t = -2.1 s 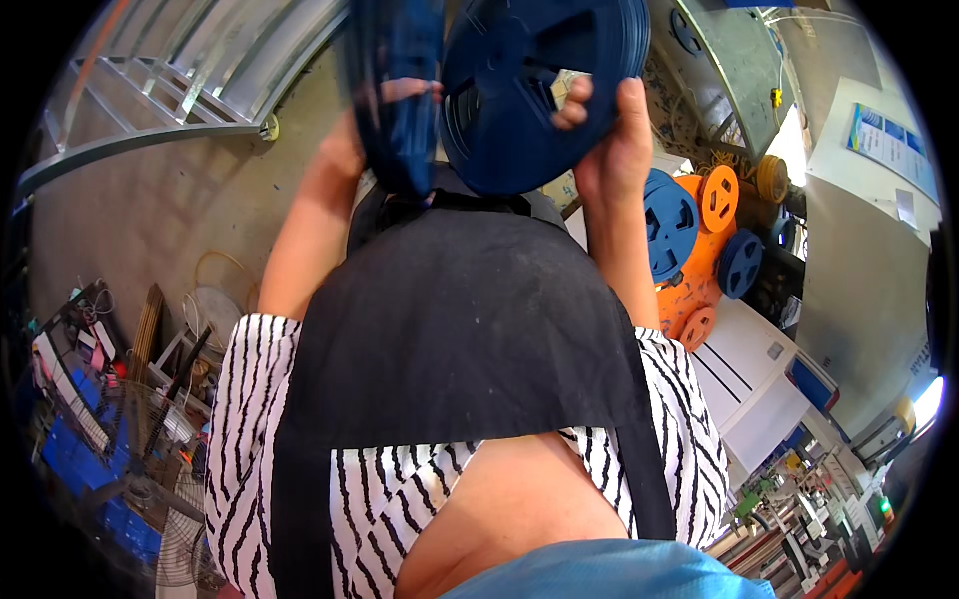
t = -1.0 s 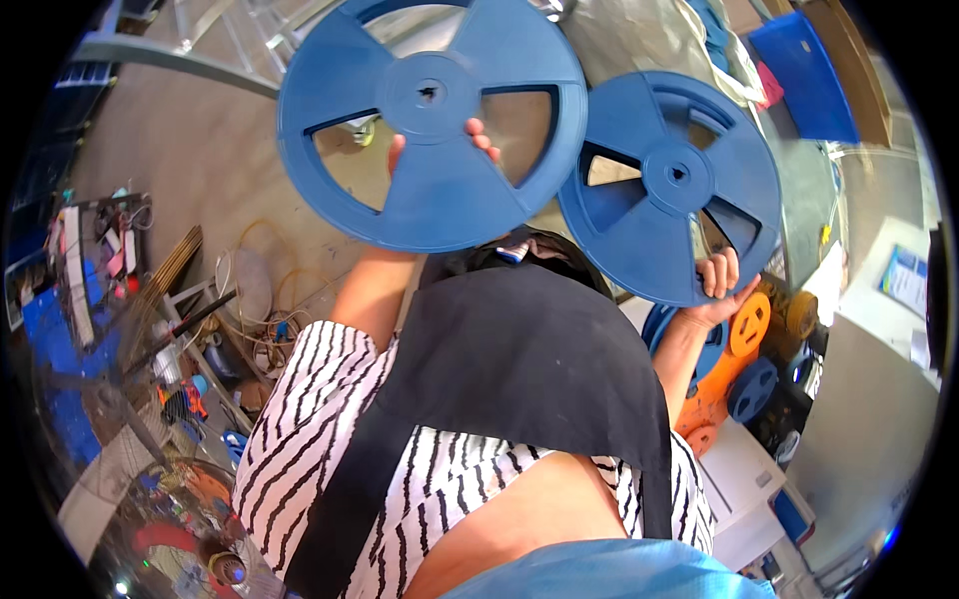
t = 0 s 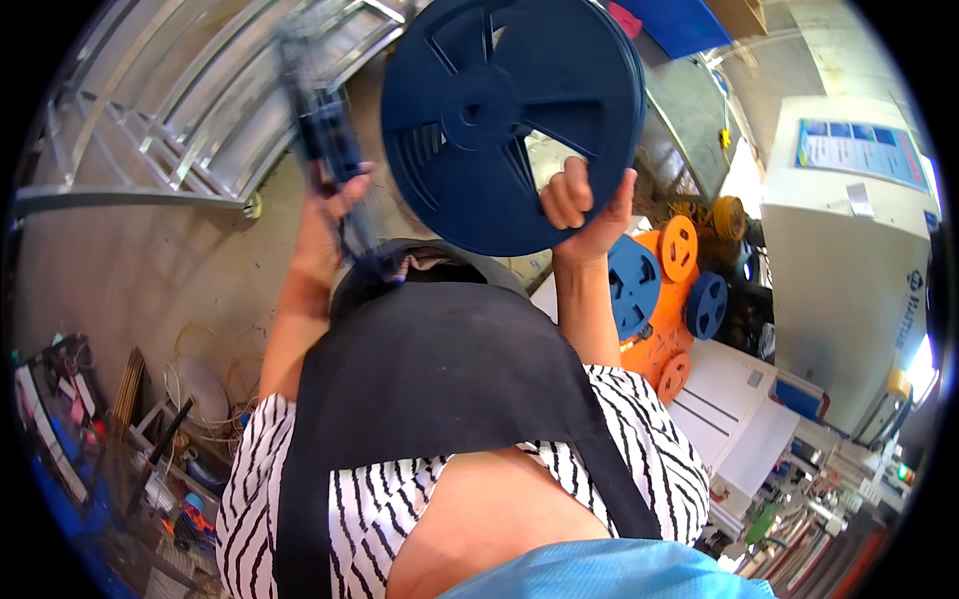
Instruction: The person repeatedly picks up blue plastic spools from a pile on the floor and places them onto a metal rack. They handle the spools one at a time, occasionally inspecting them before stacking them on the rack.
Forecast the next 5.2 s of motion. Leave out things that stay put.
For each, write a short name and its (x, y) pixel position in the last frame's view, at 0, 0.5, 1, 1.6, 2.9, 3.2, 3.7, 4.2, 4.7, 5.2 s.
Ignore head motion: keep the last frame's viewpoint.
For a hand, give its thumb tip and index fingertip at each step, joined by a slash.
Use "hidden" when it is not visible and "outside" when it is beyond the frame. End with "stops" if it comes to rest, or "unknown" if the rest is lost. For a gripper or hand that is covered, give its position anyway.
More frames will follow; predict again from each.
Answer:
small bunch of blue plastic spools: (333, 150) (279, 155) hidden hidden hidden hidden hidden hidden hidden hidden
blue plastic spool: (506, 120) (327, 111) (410, 57) outside outside outside outside outside outside outside
left hand: (362, 183)/(345, 154) (357, 187)/(365, 148) unknown
right hand: (636, 169)/(591, 173) (316, 223)/(316, 162) (463, 28)/(452, 31) outside outside outside outside outside outside outside

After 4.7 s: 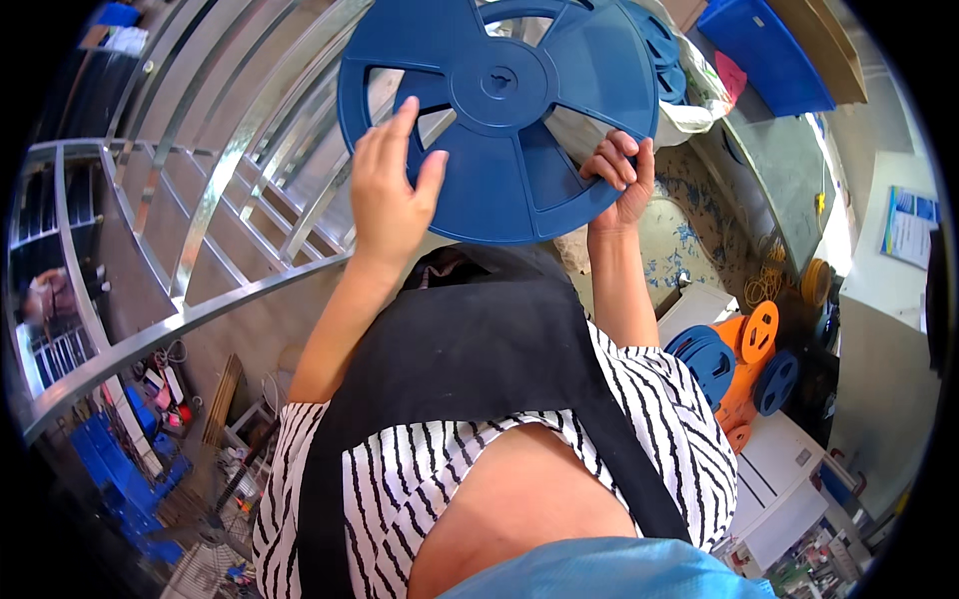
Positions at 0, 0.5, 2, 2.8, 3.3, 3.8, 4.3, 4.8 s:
blue plastic spool: (498, 93) (465, 134) (588, 120) (550, 168) (563, 181) (474, 204) (453, 214) (239, 342)
blue plastic spool: (499, 82) (447, 128) (291, 189) (335, 191) (364, 199) (473, 218) (457, 233) (258, 359)
left hand: (441, 150)/(416, 101) (413, 142)/(383, 114) (263, 240)/(320, 177) (324, 223)/(378, 195) (385, 220)/(396, 198) (461, 244)/(519, 229) (427, 273)/(502, 246) (332, 455)/(334, 302)
right hand: (652, 136)/(636, 150) (592, 141)/(549, 151) (687, 216)/(673, 188) (650, 248)/(629, 223) (650, 257)/(631, 233) (461, 337)/(457, 291) (683, 294)/(670, 273) (646, 267)/(633, 254)

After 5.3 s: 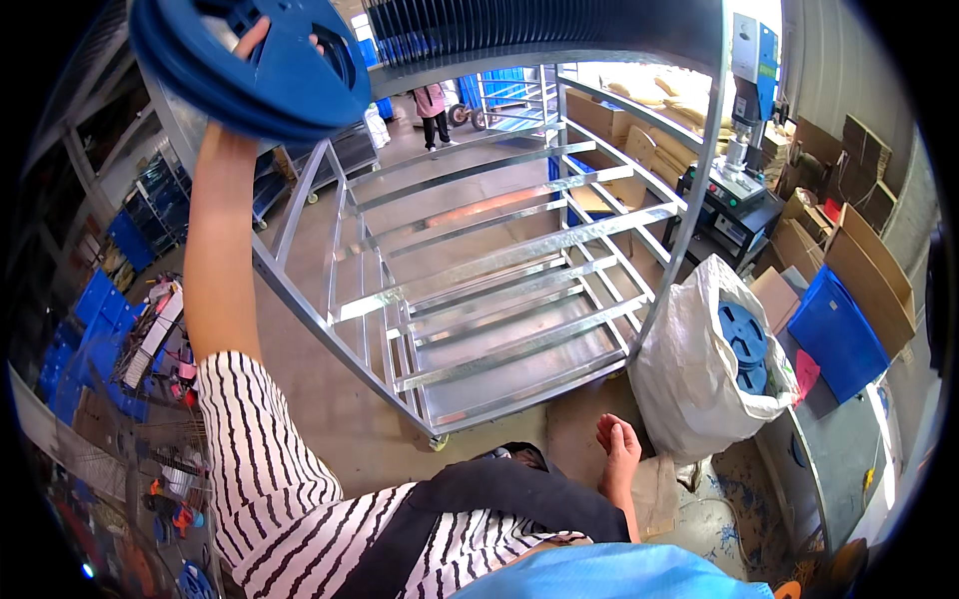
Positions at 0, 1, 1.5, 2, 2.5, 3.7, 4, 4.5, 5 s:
blue plastic spool: (262, 52) (366, 42) (365, 35) hidden hidden hidden hidden hidden hidden
blue plastic spool: (247, 78) (349, 44) (349, 36) hidden hidden hidden hidden hidden hidden
left hand: (263, 30)/(303, 24) (338, 5)/(356, 28) outside/(331, 13) (465, 3)/(470, 14) (722, 328)/(753, 287) (670, 598)/outside (656, 593)/outside (650, 594)/(650, 598) outside
right hand: (617, 424)/(609, 416) (587, 342)/(580, 340) (591, 358)/(584, 355) (568, 408)/(566, 404) outside outside outside outside outside

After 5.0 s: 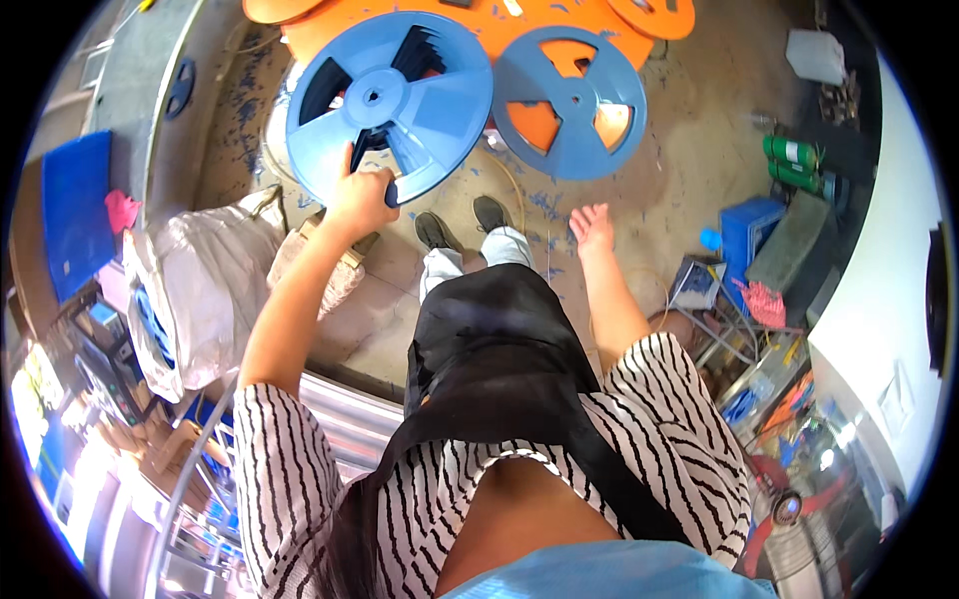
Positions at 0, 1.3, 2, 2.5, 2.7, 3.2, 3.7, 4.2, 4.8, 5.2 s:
stack of blue plastic spools: (384, 105) (388, 380) (349, 433) (354, 464) (351, 462) (350, 457) (348, 446) (321, 413) (335, 465) (328, 405)
small bunch of blue plastic spools: hidden hidden hidden hidden hidden hidden hidden (327, 483) (361, 497) (376, 519)
left hand: (389, 205)/(383, 188) (418, 456)/(417, 449) (367, 503)/(359, 507) (350, 497)/(353, 497) (346, 493)/(351, 495) (345, 490)/(351, 493) (358, 506)/(355, 501) (413, 501)/(409, 502) (370, 486)/(358, 461) (398, 526)/(372, 507)
right hand: (599, 200)/(590, 203) (373, 411)/(373, 405) (347, 505)/(348, 494) (356, 525)/(357, 514) (354, 526)/(354, 514) (354, 523)/(355, 512) (339, 517)/(341, 506) (305, 489)/(309, 484) (358, 530)/(353, 508) (302, 489)/(324, 484)

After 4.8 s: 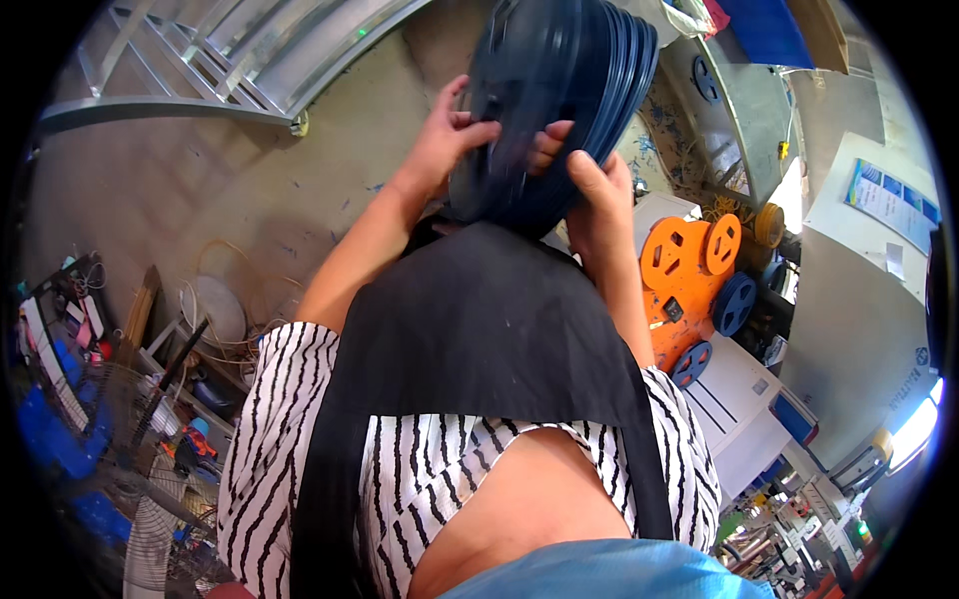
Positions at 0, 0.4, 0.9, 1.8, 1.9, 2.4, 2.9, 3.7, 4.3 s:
stack of blue plastic spools: (562, 108) (582, 132) (580, 114) (589, 101) (589, 101) (565, 100) (555, 118) (573, 139) (601, 104)
small bunch of blue plastic spools: (502, 105) (377, 61) (312, 78) (287, 96) (289, 97) (457, 96) (358, 83) (323, 60) (267, 96)
left hand: (496, 122)/(484, 93) (338, 98)/(416, 72) (274, 116)/(344, 78) (269, 118)/(321, 88) (278, 117)/(327, 91) (452, 125)/(427, 81) (348, 112)/(407, 94) (296, 96)/(373, 69) (237, 145)/(299, 95)
right hand: (579, 149)/(558, 128) (677, 164)/(643, 167) (684, 194)/(668, 197) (694, 205)/(675, 210) (695, 204)/(675, 209) (612, 141)/(585, 149) (607, 138)/(569, 129) (651, 174)/(639, 171) (691, 213)/(677, 206)

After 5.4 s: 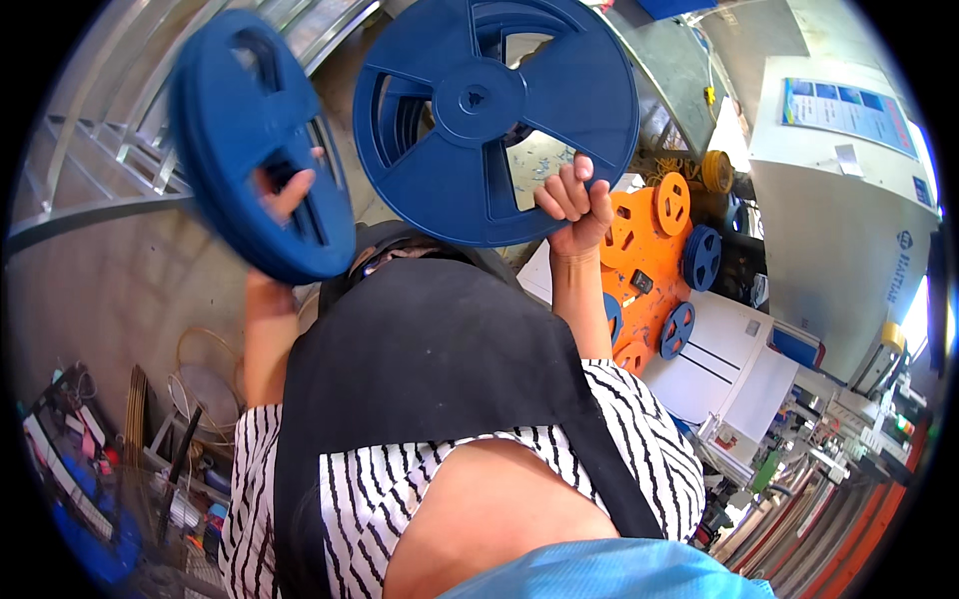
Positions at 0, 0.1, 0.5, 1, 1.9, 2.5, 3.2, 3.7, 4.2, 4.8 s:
stack of blue plastic spools: (489, 108) (469, 109) (404, 119) (530, 166) (491, 153) (426, 120) (338, 48) (317, 29) (315, 25) (327, 26)
small bunch of blue plastic spools: (262, 147) (325, 134) (320, 135) (295, 138) (198, 136) hidden hidden hidden hidden hidden
left hand: (311, 175)/(303, 141) (362, 172)/(336, 132) (400, 176)/(406, 145) (275, 185)/(345, 139) (179, 189)/(237, 123) unknown
right hand: (607, 182)/(585, 177) (555, 176)/(531, 169) (361, 227)/(368, 183) (578, 138)/(547, 140) (522, 128)/(508, 145) (435, 97)/(434, 119) (351, 27)/(347, 47) (329, 10)/(326, 29) (328, 4)/(324, 24) (353, 2)/(344, 24)

